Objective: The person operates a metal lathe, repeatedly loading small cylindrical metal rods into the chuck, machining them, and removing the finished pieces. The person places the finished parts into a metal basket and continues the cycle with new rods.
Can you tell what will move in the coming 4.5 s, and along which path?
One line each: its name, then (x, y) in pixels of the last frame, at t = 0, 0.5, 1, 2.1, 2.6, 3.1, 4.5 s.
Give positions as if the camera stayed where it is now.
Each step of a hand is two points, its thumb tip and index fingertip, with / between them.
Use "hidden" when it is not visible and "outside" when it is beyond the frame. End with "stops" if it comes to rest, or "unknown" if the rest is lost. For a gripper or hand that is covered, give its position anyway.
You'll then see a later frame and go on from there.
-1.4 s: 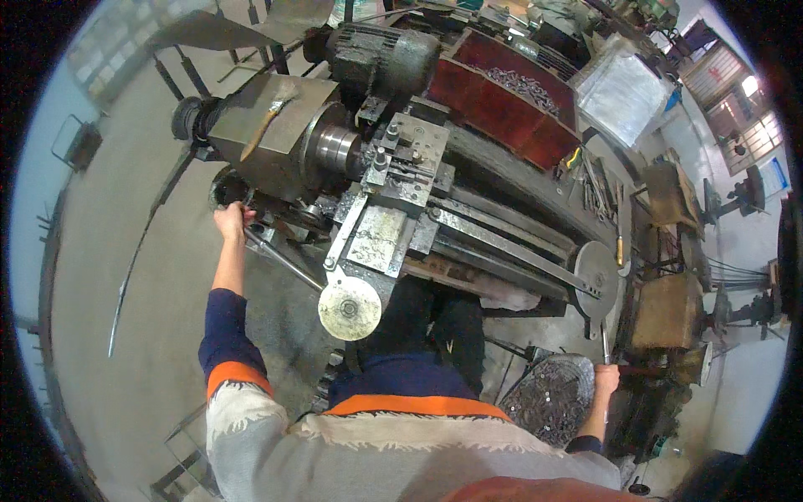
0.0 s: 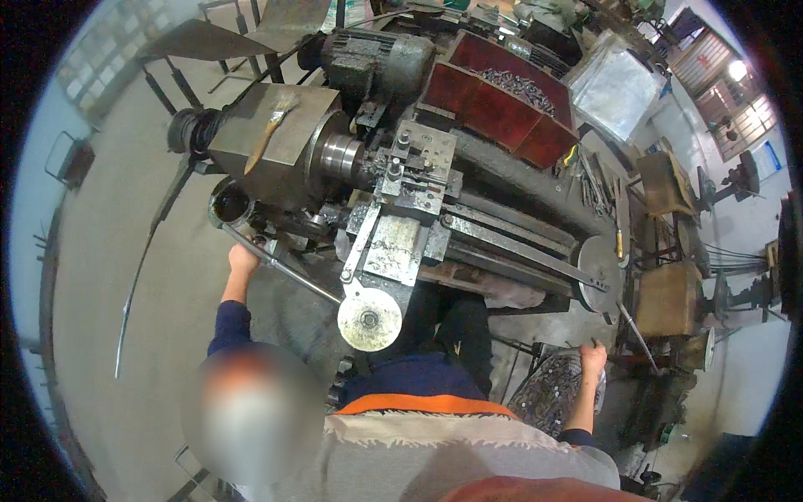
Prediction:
long steel collet lever: (143, 256) (143, 256) (135, 268) (201, 316) stops
small cylindrical metal rod: (365, 162) (365, 162) hidden (438, 239) (438, 241) (443, 238) hidden
left hand: (259, 248)/(249, 245) (254, 259)/(248, 254) (139, 270)/(127, 263) (452, 258)/(462, 244) (450, 257)/(456, 244) (450, 255)/(457, 242) (293, 234)/(285, 226)
right hand: (585, 347)/(595, 337) (603, 273)/(604, 257) (367, 177)/(367, 166) (477, 308)/(455, 264) (473, 303)/(455, 265) (469, 297)/(455, 263) (537, 344)/(546, 328)

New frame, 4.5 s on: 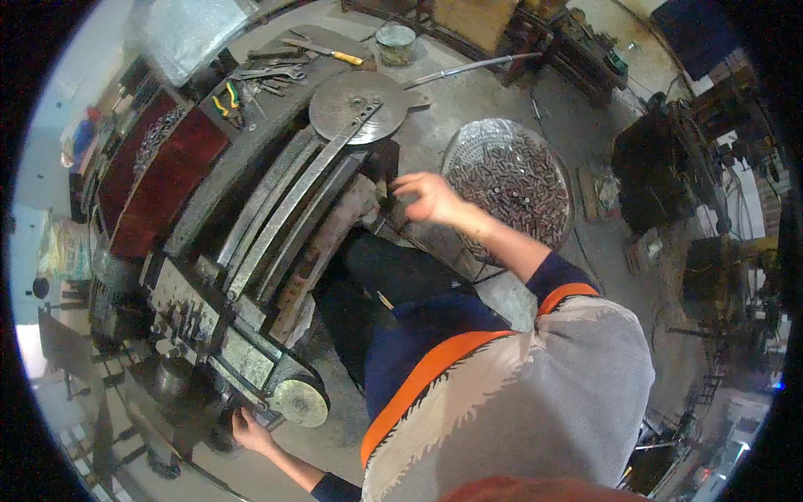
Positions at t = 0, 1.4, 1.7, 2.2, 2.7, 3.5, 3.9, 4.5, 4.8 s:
steel lever with pale round disc: (251, 410) (251, 410) (251, 410) (251, 410) (251, 410) (251, 410) (251, 410) (251, 410) (267, 426)
long steel collet lever: (207, 474) (207, 474) (207, 474) (207, 474) (207, 474) outside stops
small cylindrical metal rod: hidden (233, 303) (215, 344) (183, 365) (181, 338) (186, 334) (186, 342) stops
left hand: (242, 408)/(237, 409) (232, 334)/(224, 326) (218, 366)/(222, 363) (196, 429)/(196, 420) outside outside (267, 432)/(262, 436) (255, 445)/(251, 447) (228, 445)/(236, 444)
right hand: (411, 210)/(399, 191) (278, 328)/(241, 315) (256, 361)/(225, 369) (203, 364)/(192, 376) (192, 344)/(187, 343) (189, 344)/(183, 341) (207, 287)/(182, 292) (447, 83)/(438, 66) (465, 81)/(463, 69)

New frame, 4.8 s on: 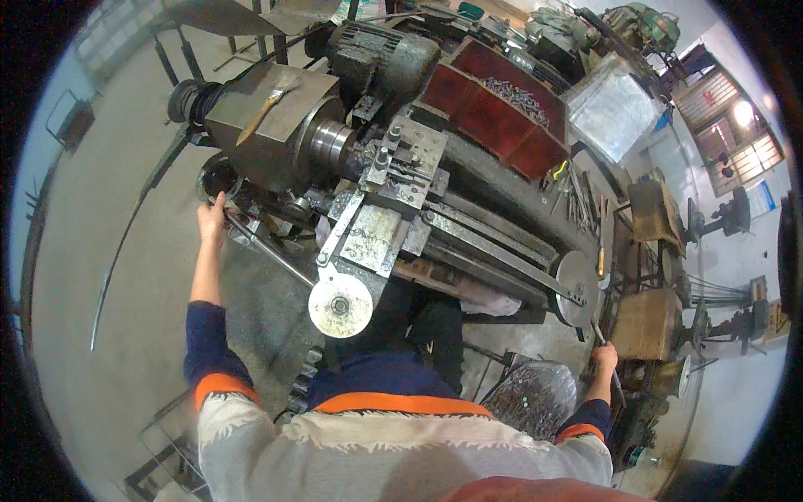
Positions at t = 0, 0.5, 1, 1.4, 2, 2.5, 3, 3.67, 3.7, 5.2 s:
steel lever with pale round disc: (266, 248) (272, 255) (272, 254) (261, 251) (246, 308) (246, 300) (242, 308) stops
steel lever with dark round disc: (607, 360) (579, 368) (577, 369) (583, 361) (580, 363) (577, 364) (605, 358) stops
lathe carriage with tool posts: (404, 166) (400, 163) (401, 163) (399, 163) (395, 182) (396, 179) (396, 180) (393, 190) stops
left hand: (220, 192)/(220, 200) (229, 196)/(223, 197) (229, 195)/(228, 197) (215, 200)/(214, 199) (184, 295)/(181, 294) (184, 283)/(180, 281) (179, 297)/(179, 301) (243, 226)/(235, 226) (246, 225)/(239, 226) (192, 222)/(190, 224)
right hand: (596, 351)/(604, 345) (572, 385)/(577, 386) (569, 386)/(574, 387) (578, 367)/(584, 366) (575, 377)/(578, 380) (570, 380)/(573, 383) (597, 351)/(604, 354) (558, 365)/(566, 357) (558, 364)/(566, 357) (369, 159)/(354, 141)

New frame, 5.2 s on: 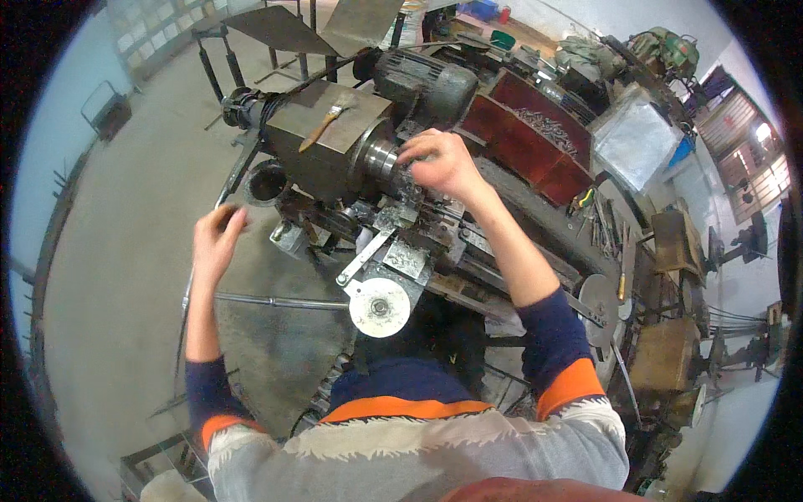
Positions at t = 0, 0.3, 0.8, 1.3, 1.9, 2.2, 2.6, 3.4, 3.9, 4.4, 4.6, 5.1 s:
steel lever with pale round disc: (276, 301) (276, 301) (276, 301) (276, 301) (276, 301) (276, 301) (276, 301) (285, 303) (288, 293) (287, 295) (295, 293) (321, 249)
steel lever with dark round disc: (626, 380) (626, 380) (626, 380) (626, 380) (626, 380) (626, 380) (626, 380) (618, 372) (596, 381) (598, 379) (608, 374) (603, 377)
long steel collet lever: (191, 276) (191, 276) (191, 276) (191, 276) (158, 209) (165, 202) (179, 210) stops
lathe carriage with tool posts: (429, 213) (429, 213) (429, 213) (429, 213) (429, 213) (429, 213) (429, 213) (435, 200) (434, 196) (436, 196) (435, 196) (442, 179)
small cylindrical metal rod: (400, 163) (404, 169) (403, 188) (403, 170) (413, 173) (409, 172) (401, 173) stops
left hand: (245, 217)/(241, 220) (392, 162)/(410, 183) (400, 183)/(397, 202) (196, 237)/(185, 226) (150, 232)/(147, 230) (159, 220)/(156, 212) (273, 236)/(269, 233) (223, 281)/(225, 284) (217, 260)/(219, 260) (211, 266)/(212, 266) (220, 267)/(224, 272) (273, 200)/(275, 204)
right hand: (415, 176)/(401, 160) (418, 211)/(406, 186) (409, 222)/(400, 200) (412, 178)/(407, 172) (411, 179)/(409, 174) (409, 179)/(409, 174) (497, 200)/(488, 180) (614, 376)/(619, 375) (587, 394)/(592, 394) (592, 390)/(599, 388) (604, 384)/(609, 386) (599, 387)/(603, 393)

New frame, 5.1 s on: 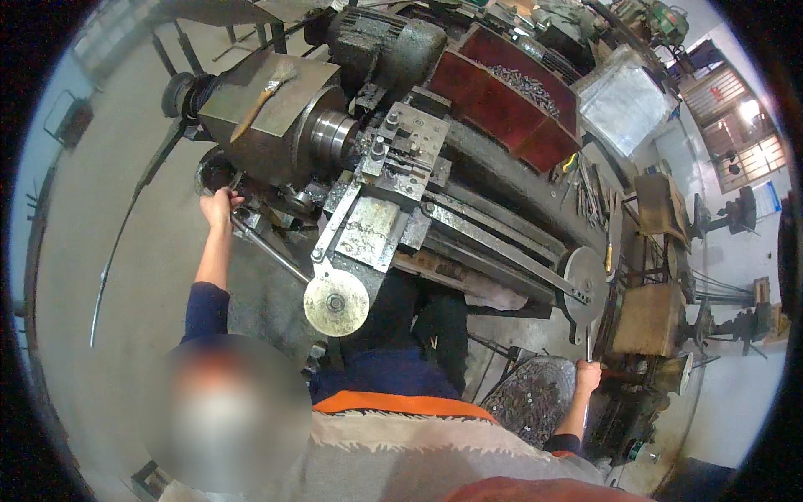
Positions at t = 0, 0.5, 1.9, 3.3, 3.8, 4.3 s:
steel lever with pale round disc: (266, 247) (269, 252) (269, 231) stops
steel lever with dark round disc: (588, 355) (581, 358) (618, 357) stops
small cylindrical metal rod: (357, 146) (357, 146) (357, 146) (393, 225) (427, 254) hidden
left hand: (226, 188)/(229, 192) (227, 196)/(231, 197) (242, 222)/(240, 219) (315, 242)/(319, 218) (424, 264)/(438, 249) (312, 220)/(317, 212)
right hand: (585, 363)/(589, 369) (576, 368)/(582, 370) (576, 328)/(585, 314) (410, 286)/(393, 243) (447, 318)/(424, 273) (522, 134)/(520, 107)

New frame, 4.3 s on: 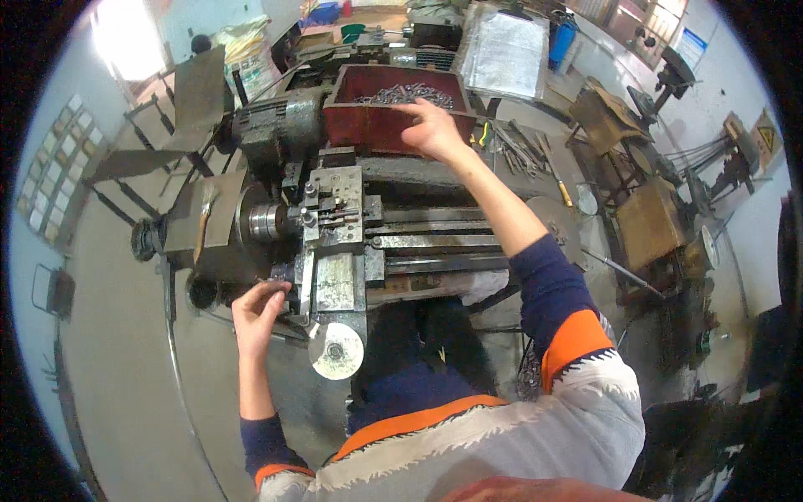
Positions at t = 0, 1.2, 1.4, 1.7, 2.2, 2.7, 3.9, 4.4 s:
long steel collet lever: (172, 345) (172, 345) (172, 345) (172, 345) (172, 345) (172, 345) (173, 380) (139, 356)
small cylindrical metal rod: hidden hidden hidden hidden (446, 254) (358, 267) (294, 218) (298, 213)
left hand: (282, 293)/(284, 285) (263, 301)/(256, 296) (265, 302)/(258, 299) (268, 303)/(263, 298) (378, 264)/(373, 252) (361, 271)/(354, 279) (182, 402)/(177, 402) (138, 368)/(134, 364)
right hand: (413, 139)/(401, 118) (565, 335)/(570, 335) (567, 331)/(572, 331) (570, 328)/(574, 327) (460, 299)/(447, 264) (390, 293)/(368, 279) (311, 229)/(302, 223) (311, 222)/(305, 216)

